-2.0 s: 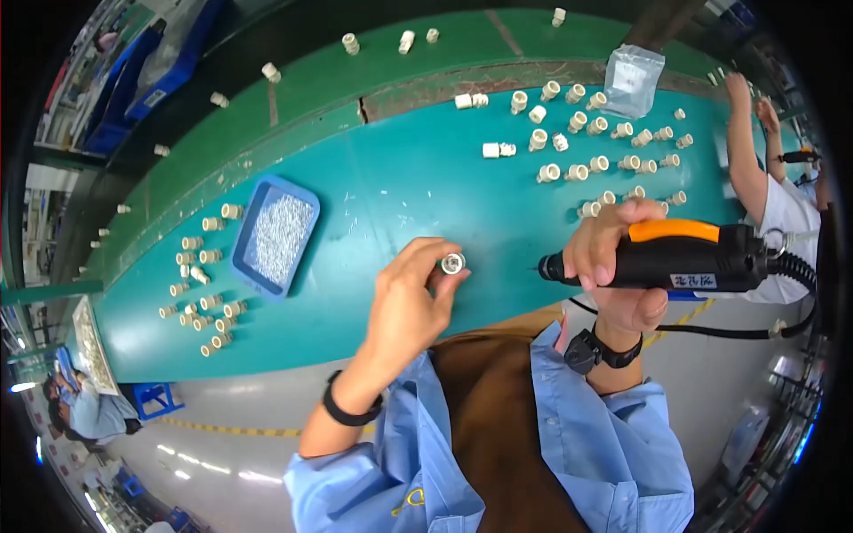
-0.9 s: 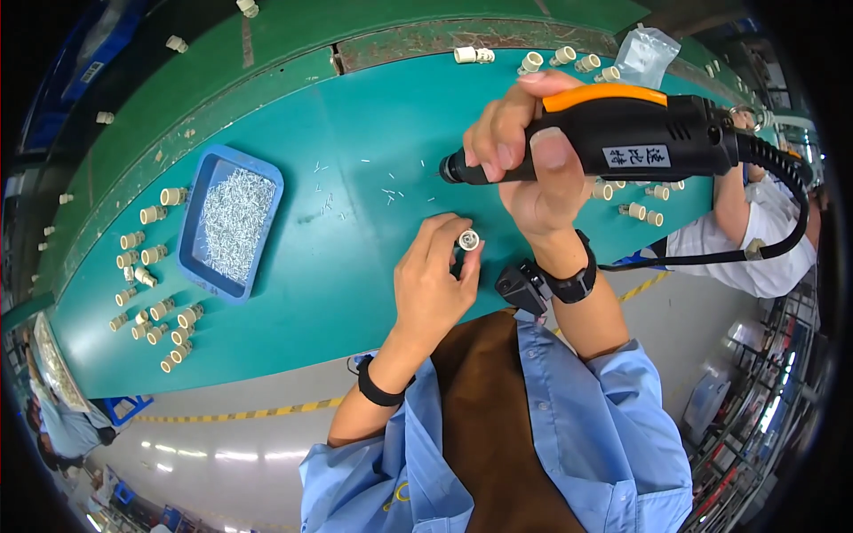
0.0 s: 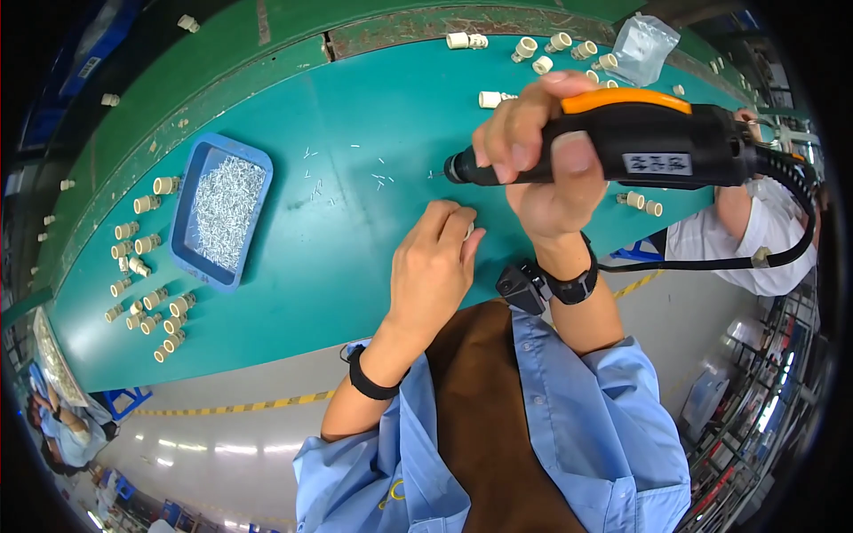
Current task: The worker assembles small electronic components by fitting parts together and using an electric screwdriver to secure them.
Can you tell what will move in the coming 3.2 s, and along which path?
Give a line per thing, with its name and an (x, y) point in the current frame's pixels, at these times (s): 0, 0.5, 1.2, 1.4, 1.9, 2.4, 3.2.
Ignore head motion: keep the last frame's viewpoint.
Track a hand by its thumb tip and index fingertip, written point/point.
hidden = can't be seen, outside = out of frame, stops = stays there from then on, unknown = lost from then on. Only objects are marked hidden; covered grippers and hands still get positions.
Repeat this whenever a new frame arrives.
black and orange electric screwdriver: (613, 144) (687, 201) (696, 203) (698, 205) (707, 206) (710, 210) (753, 292)
cream socket with circuit board: (469, 229) (474, 231) (460, 225) (458, 226) (436, 223) (376, 229) hidden
left hand: (476, 234)/(469, 217) (487, 233)/(478, 217) (483, 230)/(471, 207) (481, 232)/(470, 206) (451, 232)/(447, 206) (376, 234)/(383, 205) outside
right hand: (581, 156)/(533, 69) (705, 217)/(679, 113) (712, 233)/(692, 125) (708, 234)/(693, 129) (713, 237)/(699, 135) (705, 234)/(680, 128) (743, 340)/(747, 269)

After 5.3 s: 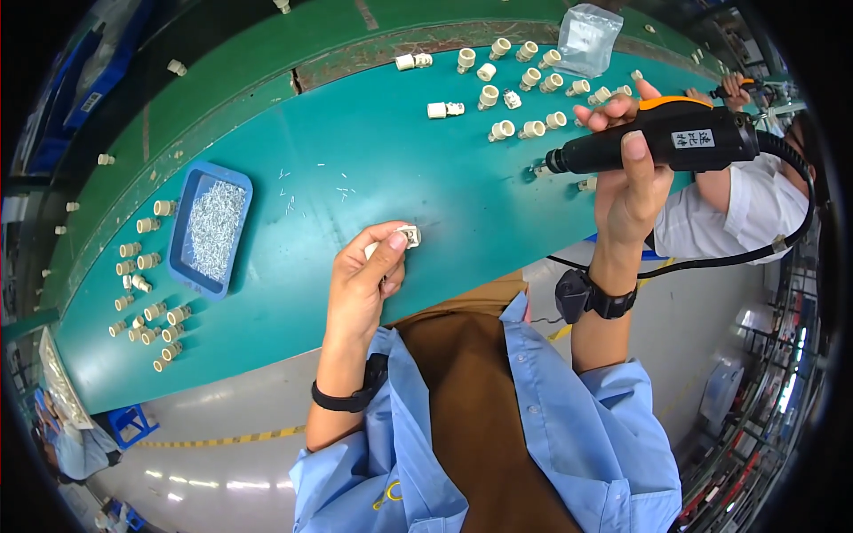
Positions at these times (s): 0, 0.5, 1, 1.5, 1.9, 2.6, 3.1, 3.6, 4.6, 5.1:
black and orange electric screwdriver: (656, 143) (666, 129) (649, 132) (637, 154) (609, 94) (610, 75) (617, 89) (637, 103) stops
cream socket with circuit board: hidden (377, 249) (376, 249) (377, 252) (378, 255) (379, 255) (381, 255) (383, 254) (395, 252) (391, 236)
small cream socket cap: hidden (413, 235) (414, 235) (415, 238) (417, 242) (417, 241) (419, 241) (421, 241) (446, 234) (438, 246)
right hand: (634, 136)/(636, 80) (646, 119)/(651, 77) (624, 177)/(677, 165) (557, 224)/(626, 192) (548, 170)/(608, 130) (567, 118)/(592, 96) (569, 130)/(595, 107) (471, 250)/(502, 197) (455, 247)/(456, 225) (447, 260)/(452, 238)

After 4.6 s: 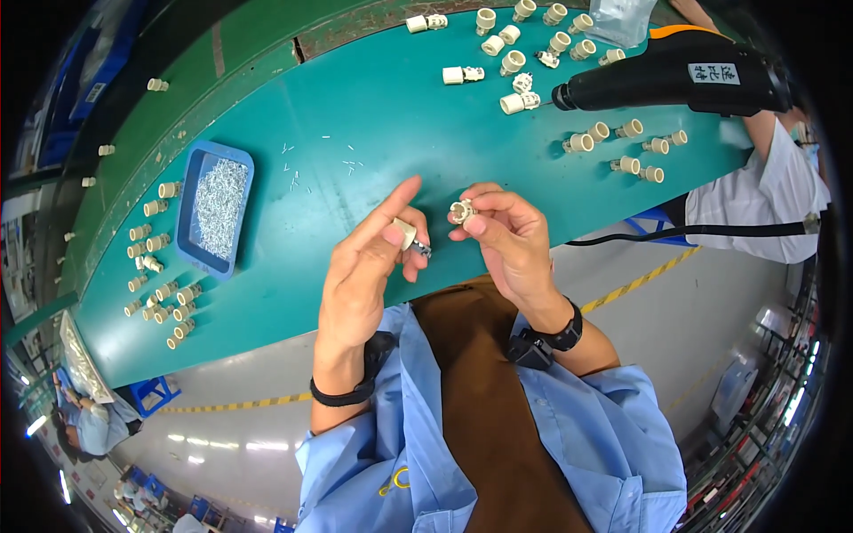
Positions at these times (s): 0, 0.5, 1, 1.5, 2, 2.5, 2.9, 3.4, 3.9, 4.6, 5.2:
black and orange electric screwdriver: (677, 77) (677, 77) (677, 77) (677, 77) (677, 77) (677, 77) (677, 77) (677, 77) (677, 77) (680, 108) (775, 271)
cream socket with circuit board: (403, 233) (398, 216) (422, 249) (423, 247) (431, 254) (426, 253) (436, 254) (432, 247) (396, 208) (415, 201) (420, 208)
small cream socket cap: (461, 212) (452, 226) (467, 235) (469, 237) (471, 240) (467, 242) (470, 241) (459, 244) (408, 204) (416, 202) (425, 201)
left hand: (397, 223)/(420, 189) (395, 226)/(404, 185) (435, 268)/(435, 228) (438, 270)/(437, 226) (442, 272)/(441, 226) (438, 270)/(437, 229) (445, 272)/(447, 229) (439, 258)/(436, 221) (400, 213)/(398, 191) (422, 214)/(418, 182) outside
right hand: (471, 227)/(472, 204) (461, 242)/(467, 219) (468, 251)/(485, 226) (471, 248)/(493, 231) (472, 249)/(499, 235) (471, 252)/(496, 236) (473, 253)/(500, 235) (458, 261)/(480, 246) (500, 247)/(552, 215) (681, 118)/(706, 88) (817, 312)/(812, 217)

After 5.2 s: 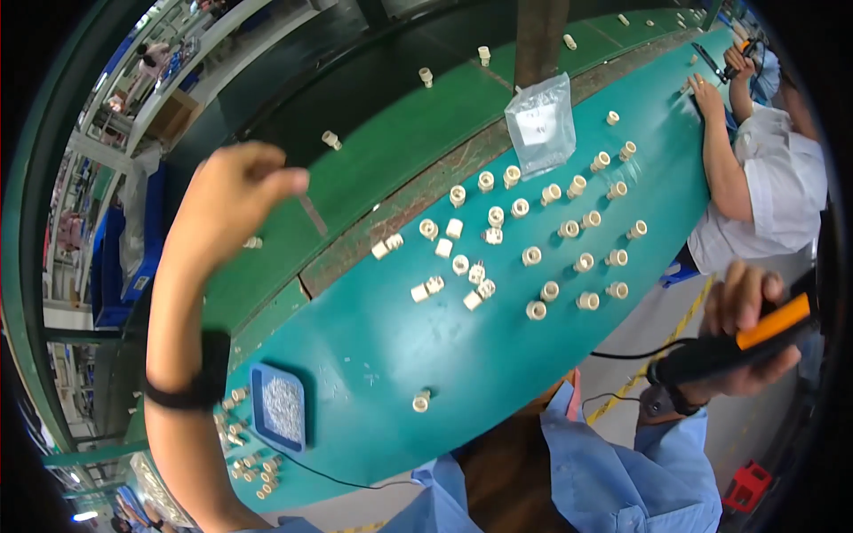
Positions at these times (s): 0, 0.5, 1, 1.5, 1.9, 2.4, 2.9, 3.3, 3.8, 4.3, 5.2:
black and orange electric screwdriver: (740, 344) (739, 314) (737, 290) (741, 355) (737, 367) (733, 346) (731, 341) (728, 343) (721, 347) (716, 355) (706, 375)
cream plastic lamp socket: (425, 76) (425, 76) (439, 69) (419, 193) (473, 209) (431, 197) (436, 206) stops
cream plastic lamp socket: (253, 243) (253, 243) (253, 243) (253, 243) (253, 243) (253, 243) (253, 243) (253, 243) (304, 190) (348, 205) (407, 258)
left hand: (295, 182)/(274, 165) (433, 78)/(419, 54) (441, 76)/(439, 73) (419, 207)/(417, 192) (467, 218)/(471, 202) (430, 208)/(427, 198) (434, 217)/(434, 205) (430, 216)/(422, 191) (305, 184)/(293, 171) (352, 207)/(349, 192) (407, 306)/(397, 263)

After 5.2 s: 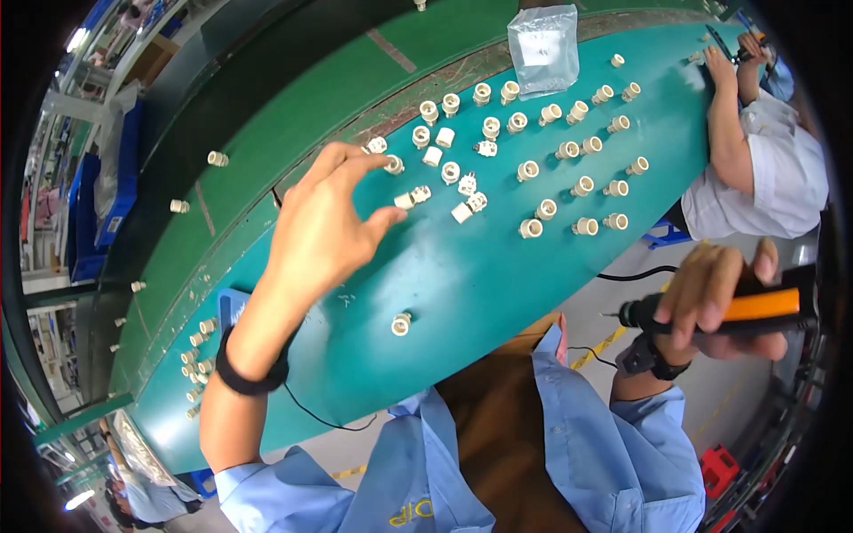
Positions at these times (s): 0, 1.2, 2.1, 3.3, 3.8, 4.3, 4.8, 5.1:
black and orange electric screwdriver: (726, 309) (571, 362) (582, 392) (450, 383) (393, 354) (382, 349) (426, 402) (433, 380)
left hand: (389, 212)/(380, 164) (479, 324)/(475, 317) (488, 344)/(484, 340) (414, 316)/(402, 331) (416, 316)/(402, 333) (416, 315)/(403, 331) (418, 315)/(408, 327) (421, 320)/(411, 324)
right hand: (763, 375)/(757, 272) (668, 445)/(603, 325) (641, 464)/(582, 401) (520, 436)/(423, 351) (392, 386)/(345, 308) (346, 362)/(321, 307) (491, 443)/(385, 366) (467, 403)/(386, 322)

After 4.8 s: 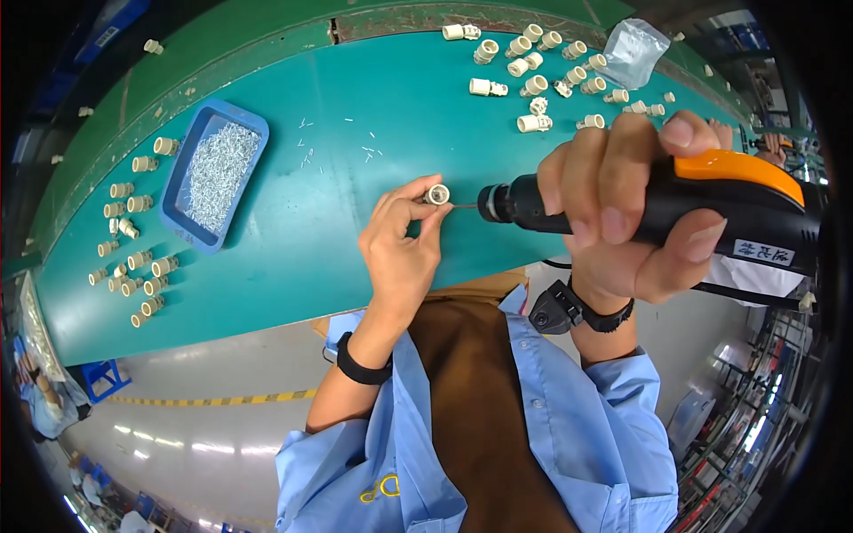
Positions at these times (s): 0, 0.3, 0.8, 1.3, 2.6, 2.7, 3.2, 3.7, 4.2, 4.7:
black and orange electric screwdriver: (653, 207) (635, 197) (619, 195) (628, 192) (682, 201) (736, 237) (723, 240) (725, 230) (720, 251) (702, 273)
cream socket with circuit board: (439, 195) (439, 196) (441, 197) (441, 193) (441, 197) (441, 195) outside outside stops
cream plastic lamp socket: hidden hidden hidden hidden outside outside outside outside (493, 64) (434, 196)
left hand: (443, 205)/(430, 213) (444, 212)/(436, 211) (447, 215)/(436, 215) (454, 210)/(435, 187) (446, 202)/(437, 190) (445, 208)/(437, 193) outside outside (478, 79)/(500, 58) (437, 204)/(439, 185)
right hand: (716, 259)/(674, 127) (666, 230)/(601, 114) (661, 257)/(596, 132) (683, 224)/(630, 101) (710, 297)/(712, 152) (788, 332)/(796, 207) (729, 277)/(715, 225) (723, 267)/(711, 222) (715, 283)/(694, 224) (699, 306)/(682, 225)

